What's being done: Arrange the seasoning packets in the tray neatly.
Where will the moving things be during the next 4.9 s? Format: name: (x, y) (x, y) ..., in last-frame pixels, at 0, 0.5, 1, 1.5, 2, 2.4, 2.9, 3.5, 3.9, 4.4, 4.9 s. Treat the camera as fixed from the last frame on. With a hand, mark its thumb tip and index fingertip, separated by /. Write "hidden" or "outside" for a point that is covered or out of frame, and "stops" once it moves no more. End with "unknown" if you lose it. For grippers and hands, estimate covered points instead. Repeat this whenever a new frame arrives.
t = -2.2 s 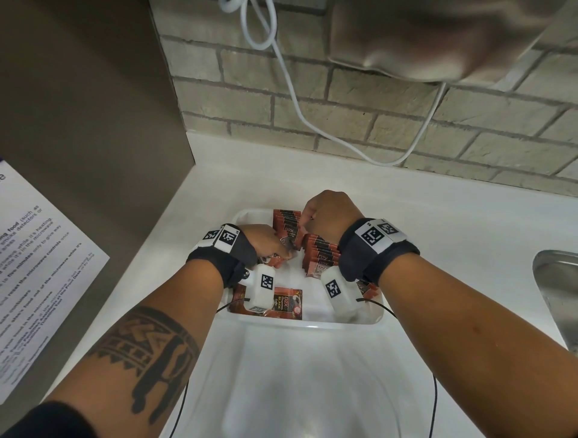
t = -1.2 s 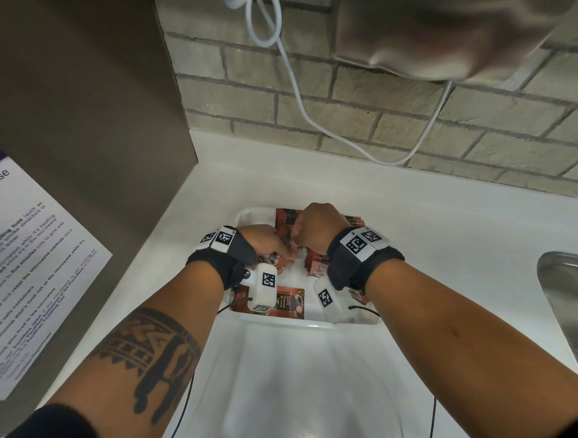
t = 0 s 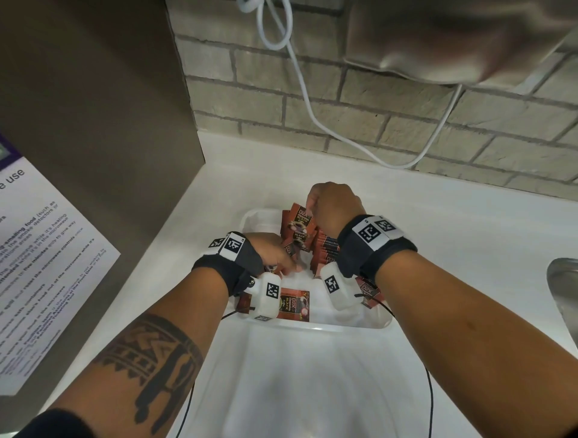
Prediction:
small bunch of orange seasoning packets: (282, 265) (287, 266) (287, 264) (286, 260) (289, 263) (285, 247) (270, 224) (292, 266) (293, 264) (295, 261) hidden
orange and black seasoning packet: (302, 227) (299, 239) (299, 239) hidden hidden hidden hidden hidden hidden hidden hidden
orange and black seasoning packet: hidden hidden hidden hidden hidden (291, 232) (293, 224) (299, 239) (300, 241) hidden hidden
left hand: (301, 272)/(294, 270) (305, 270)/(293, 273) (305, 267)/(296, 269) (297, 263)/(295, 265) (303, 264)/(299, 268) (295, 253)/(300, 252) (297, 245)/(288, 242) (301, 275)/(292, 269) (304, 271)/(299, 267) (306, 271)/(293, 269) (302, 246)/(307, 239)
right hand: (323, 208)/(309, 214) (316, 227)/(312, 230) (311, 224)/(305, 225) (320, 222)/(307, 229) (320, 226)/(314, 229) (303, 227)/(305, 226) (307, 213)/(304, 213) (315, 225)/(318, 228) (314, 224)/(316, 228) (317, 221)/(312, 225) (307, 216)/(308, 215)

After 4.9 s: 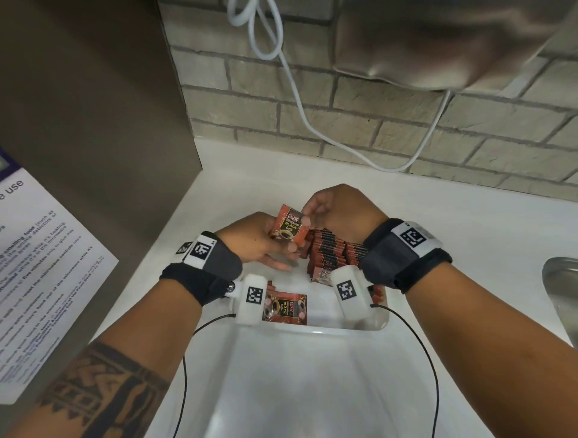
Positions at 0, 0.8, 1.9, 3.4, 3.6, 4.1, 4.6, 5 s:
stack of orange seasoning packets: (284, 307) (284, 307) (284, 307) (307, 239) (311, 244) (300, 248) (288, 246) (280, 234)
orange and black seasoning packet: (290, 226) (294, 242) (295, 247) hidden hidden hidden hidden hidden
left hand: (297, 250)/(302, 243) (291, 271)/(296, 266) (290, 266)/(282, 267) (299, 227)/(301, 215) (298, 220)/(309, 223) (307, 237)/(304, 222) (288, 236)/(289, 222) (280, 221)/(275, 208)
right hand: (302, 220)/(303, 219) (306, 231)/(302, 237) (316, 217)/(306, 223) (325, 232)/(318, 224) (326, 238)/(318, 229) (302, 237)/(300, 238) (305, 234)/(313, 229) (328, 239)/(322, 220)

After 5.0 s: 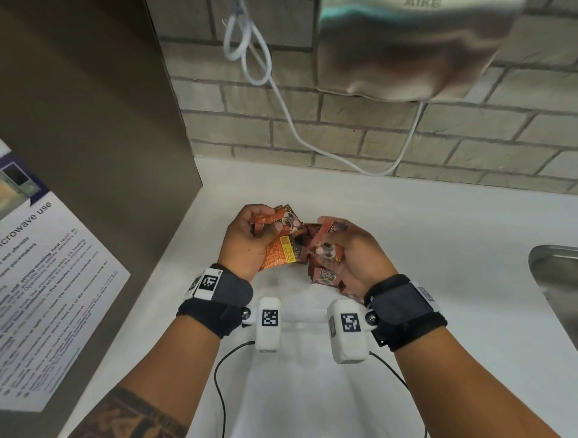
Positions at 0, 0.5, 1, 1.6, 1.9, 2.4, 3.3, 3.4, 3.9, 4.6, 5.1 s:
stack of orange seasoning packets: (280, 238) (281, 231) (286, 226) (291, 229) (293, 226) (290, 225) (287, 226) (288, 226) (283, 223) (281, 227) (312, 237)
few orange seasoning packets: (326, 242) (310, 243) (307, 241) (332, 246) (321, 237) (337, 241) (332, 243) (332, 241) (327, 244) (336, 243) hidden
left hand: (279, 226)/(274, 214) (275, 223)/(273, 213) (295, 223)/(280, 209) (292, 229)/(288, 214) (303, 223)/(292, 214) (278, 232)/(283, 214) (280, 225)/(287, 208) (288, 226)/(287, 207) (298, 229)/(281, 202) (291, 238)/(281, 217) (319, 272)/(323, 200)
right hand: (324, 239)/(318, 223) (314, 244)/(314, 230) (299, 261)/(301, 229) (313, 244)/(310, 230) (295, 249)/(297, 227) (323, 243)/(313, 222) (314, 246)/(306, 226) (307, 231)/(306, 219) (302, 247)/(298, 228) (313, 230)/(307, 219) (294, 239)/(289, 237)

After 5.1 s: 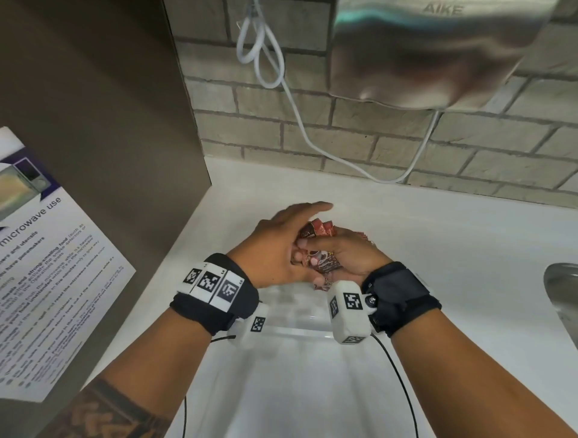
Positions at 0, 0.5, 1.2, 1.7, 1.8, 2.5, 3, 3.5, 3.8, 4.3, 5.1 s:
stack of orange seasoning packets: (317, 244) (310, 257) (296, 239) (295, 248) (296, 248) (262, 244) (283, 286) (288, 285) (289, 283) (282, 272) (266, 258)
orange and black seasoning packet: hidden hidden hidden hidden hidden (295, 231) (295, 257) (301, 258) (301, 257) (302, 258) hidden
left hand: (322, 280)/(330, 207) (312, 273)/(334, 229) (312, 222)/(308, 209) (312, 238)/(316, 232) (318, 246)/(319, 238) (286, 251)/(279, 238) (296, 287)/(289, 291) (302, 285)/(290, 292) (304, 283)/(292, 291) (291, 284)/(294, 279) (291, 274)/(282, 272)
right hand: (298, 245)/(294, 243) (300, 245)/(293, 243) (296, 233)/(281, 223) (307, 216)/(307, 210) (300, 230)/(301, 225) (298, 214)/(297, 216) (301, 251)/(298, 255) (310, 249)/(299, 255) (306, 250)/(298, 250) (304, 239)/(300, 238) (303, 233)/(301, 234)

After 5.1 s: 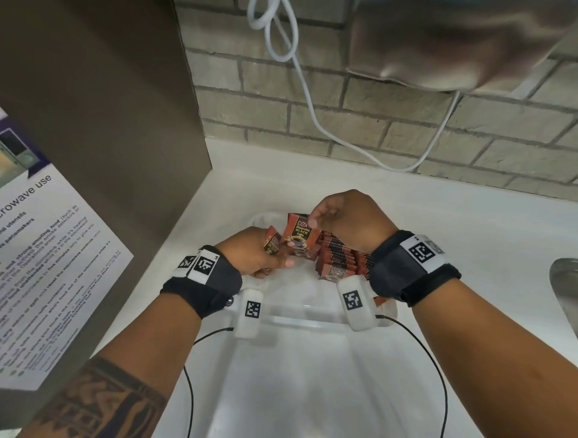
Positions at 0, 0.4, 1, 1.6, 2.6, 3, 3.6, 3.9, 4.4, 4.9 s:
stack of orange seasoning packets: (271, 246) (290, 272) (296, 270) (287, 259) (279, 262) (297, 270) (296, 268) (286, 255) (282, 242) (284, 262)
orange and black seasoning packet: (301, 234) (303, 246) (308, 249) (310, 251) hidden hidden hidden hidden hidden hidden
orange and black seasoning packet: hidden hidden hidden hidden hidden hidden hidden (292, 236) (299, 232) (304, 252)
left hand: (297, 263)/(287, 261) (299, 279)/(290, 280) (307, 275)/(297, 279) (296, 272)/(298, 268) (295, 275)/(282, 274) (307, 279)/(294, 278) (301, 279)/(299, 279) (305, 256)/(310, 252) (304, 256)/(305, 248) (297, 278)/(283, 276)
right hand: (311, 221)/(309, 222) (315, 238)/(305, 247) (316, 241)/(309, 247) (310, 235)/(308, 233) (312, 236)/(305, 243) (314, 236)/(313, 242) (322, 232)/(311, 240) (305, 236)/(305, 231) (311, 219)/(309, 222) (315, 244)/(310, 248)

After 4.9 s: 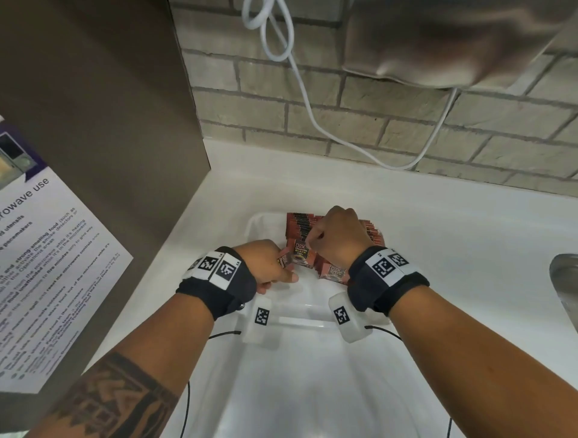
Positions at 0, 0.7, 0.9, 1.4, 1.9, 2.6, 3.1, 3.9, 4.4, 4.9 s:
stack of orange seasoning packets: (284, 262) (298, 270) (298, 270) (298, 269) (291, 260) (274, 265) (293, 276) (296, 272) (297, 272) (305, 275)
orange and black seasoning packet: hidden hidden hidden hidden (294, 239) (301, 264) (308, 261) hidden hidden hidden
left hand: (296, 277)/(283, 276) (311, 278)/(298, 280) (311, 278)/(298, 281) (310, 280)/(303, 278) (305, 262)/(314, 257) (275, 276)/(276, 279) (302, 284)/(293, 285) (310, 275)/(302, 278) (313, 276)/(304, 279) (303, 292)/(309, 295)
right hand: (314, 244)/(309, 248) (313, 240)/(311, 244) (314, 242)/(311, 249) (318, 236)/(310, 240) (308, 236)/(307, 233) (320, 246)/(313, 252) (315, 251)/(320, 247) (321, 243)/(318, 245) (337, 248)/(330, 255) (341, 273)/(337, 284)

